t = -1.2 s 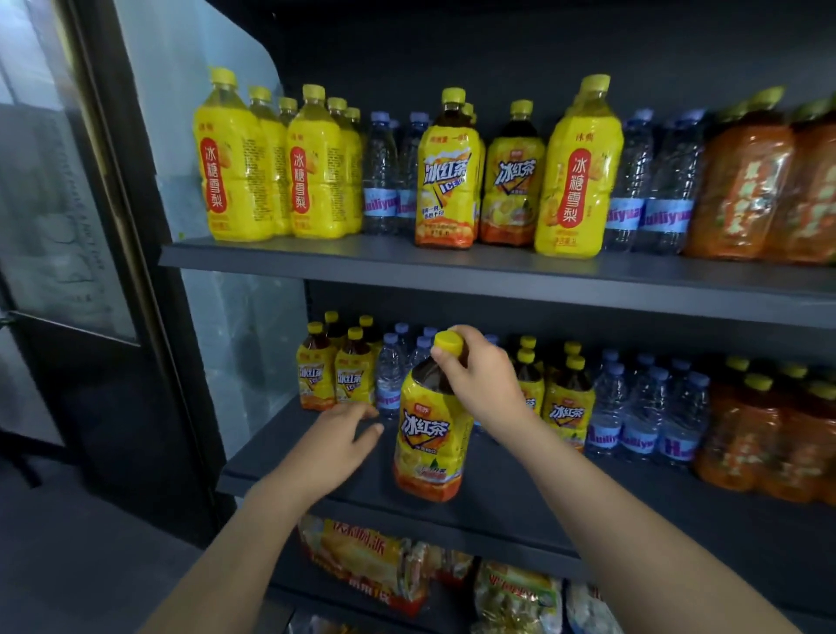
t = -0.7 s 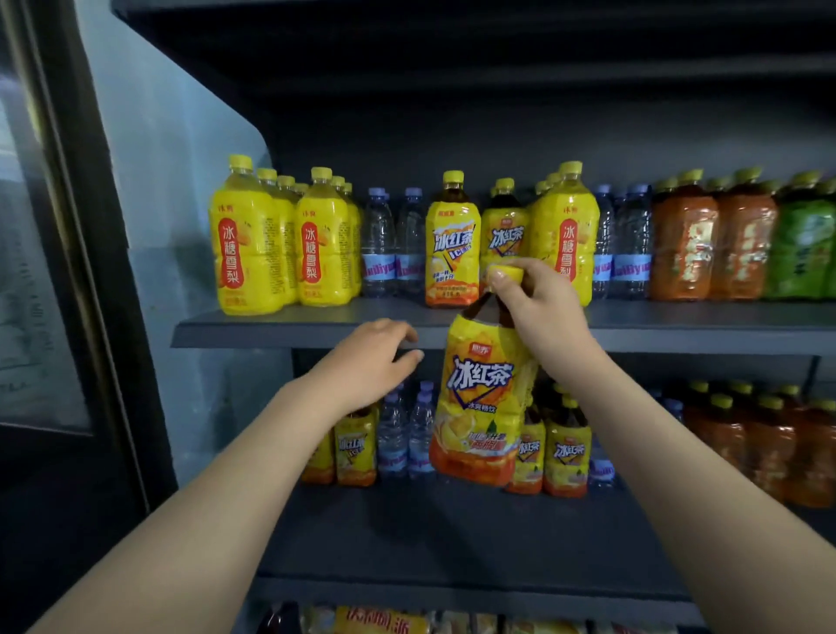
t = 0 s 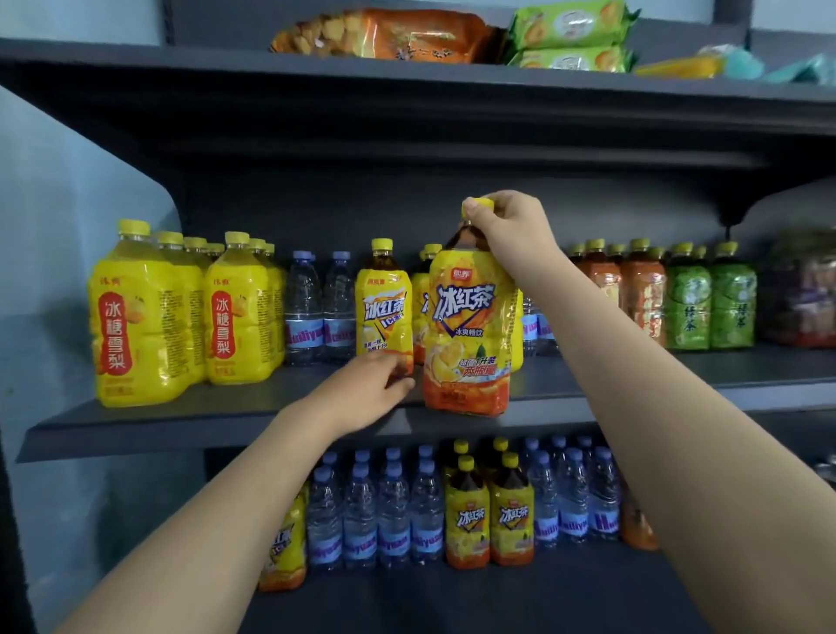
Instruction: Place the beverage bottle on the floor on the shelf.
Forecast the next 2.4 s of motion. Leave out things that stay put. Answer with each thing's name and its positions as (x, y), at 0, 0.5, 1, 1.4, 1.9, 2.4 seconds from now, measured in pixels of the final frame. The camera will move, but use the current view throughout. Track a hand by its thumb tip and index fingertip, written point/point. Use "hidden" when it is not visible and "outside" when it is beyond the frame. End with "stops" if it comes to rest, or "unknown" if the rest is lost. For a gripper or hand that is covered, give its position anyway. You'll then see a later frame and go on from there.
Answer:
large iced tea bottle with yellow cap: (469, 314) (458, 317) (456, 314) (452, 311) (442, 309) (439, 308)
left hand: (416, 376)/(409, 362) (426, 409)/(415, 384) (426, 410)/(421, 382) (424, 406)/(421, 378) stops
right hand: (464, 196)/(467, 211) (445, 221)/(454, 221) (442, 297)/(485, 250) (442, 323)/(483, 260) (429, 318)/(470, 265) (426, 314)/(472, 266)

